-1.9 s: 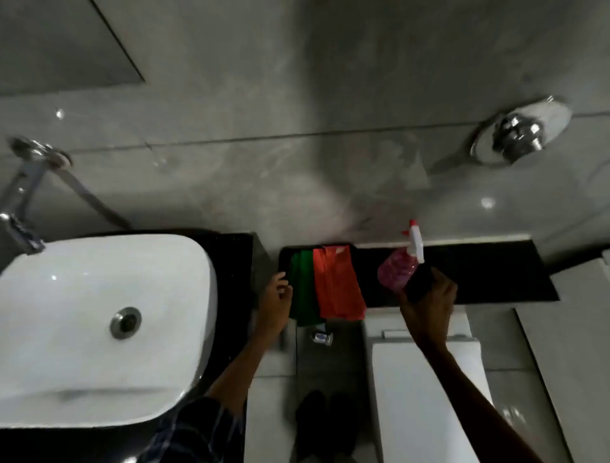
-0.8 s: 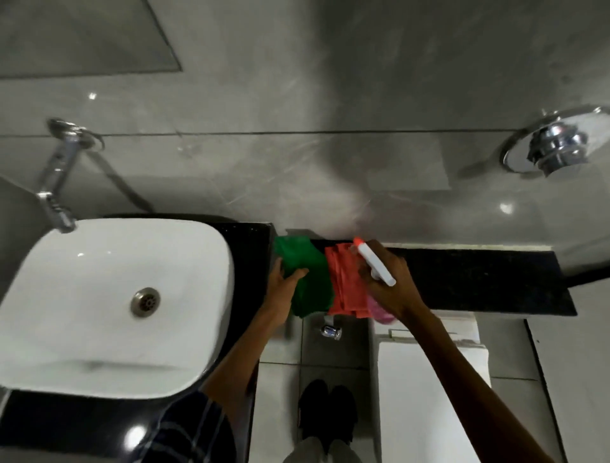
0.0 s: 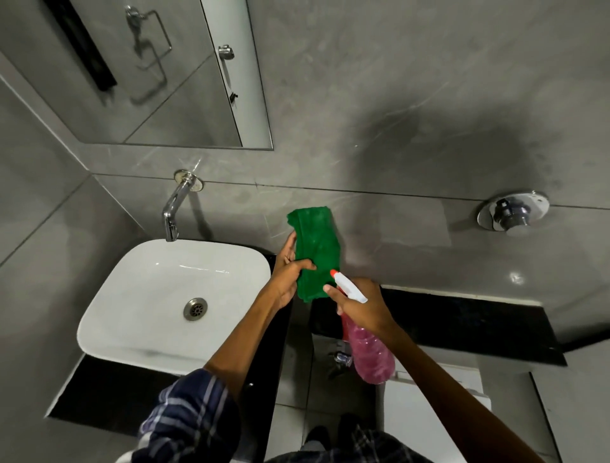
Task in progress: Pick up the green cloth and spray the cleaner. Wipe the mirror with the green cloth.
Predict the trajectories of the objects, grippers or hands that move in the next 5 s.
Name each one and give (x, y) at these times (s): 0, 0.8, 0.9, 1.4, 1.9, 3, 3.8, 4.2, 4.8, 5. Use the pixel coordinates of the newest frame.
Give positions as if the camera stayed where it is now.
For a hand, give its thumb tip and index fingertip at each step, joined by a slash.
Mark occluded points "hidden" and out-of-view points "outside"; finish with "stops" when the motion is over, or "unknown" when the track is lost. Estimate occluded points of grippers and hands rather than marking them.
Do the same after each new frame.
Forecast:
green cloth: (315, 252) (342, 265) (342, 267) (343, 274) (292, 215) outside outside outside outside outside
pink spray bottle: (365, 336) (407, 317) (413, 305) (419, 299) stops
left hand: (315, 271)/(306, 232) (341, 282)/(334, 248) (341, 284)/(333, 251) (344, 289)/(336, 255) (286, 234)/(288, 184) outside outside outside outside outside
right hand: (325, 288)/(328, 281) (404, 287)/(409, 284) (414, 283)/(423, 273) (421, 294)/(446, 278) (286, 183)/(261, 197) outside outside outside outside outside

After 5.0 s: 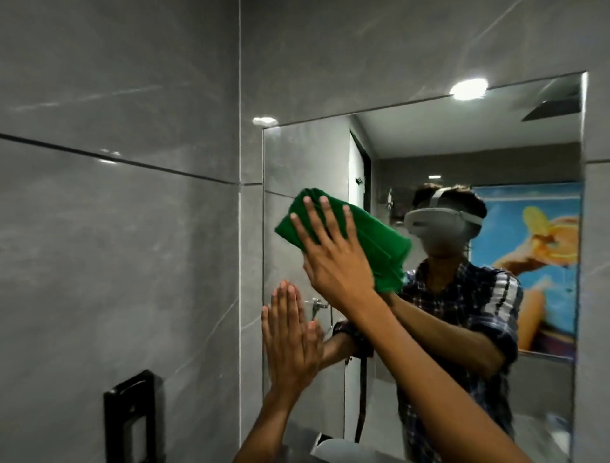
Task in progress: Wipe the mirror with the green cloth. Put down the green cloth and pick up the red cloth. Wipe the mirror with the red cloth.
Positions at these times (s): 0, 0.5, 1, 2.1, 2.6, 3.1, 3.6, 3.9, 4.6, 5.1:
green cloth: (345, 239) (428, 411) outside outside outside stops
red cloth: outside outside outside outside outside outside (519, 326) (513, 308) (477, 200) (496, 238)
left hand: (308, 318)/(293, 290) (309, 320)/(288, 289) outside outside outside outside (458, 331)/(450, 297) (311, 302)/(283, 267) (302, 303)/(282, 268) (304, 302)/(284, 267)
right hand: (307, 253)/(300, 211) (398, 426)/(365, 391) outside outside outside outside (508, 336)/(523, 297) (466, 295)/(520, 263) (440, 196)/(495, 164) (470, 248)/(509, 205)

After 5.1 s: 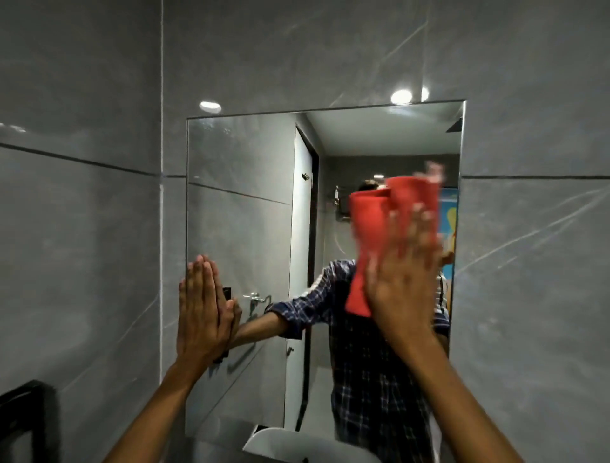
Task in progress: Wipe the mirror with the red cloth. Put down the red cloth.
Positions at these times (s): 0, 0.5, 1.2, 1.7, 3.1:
red cloth: (393, 239) (312, 142) (381, 233) (295, 372) outside
left hand: (227, 299)/(207, 264) (228, 298)/(209, 265) (225, 298)/(207, 265) (227, 301)/(200, 271) outside
right hand: (373, 248)/(404, 210) (285, 137)/(317, 106) (363, 246)/(389, 206) (291, 393)/(274, 365) outside

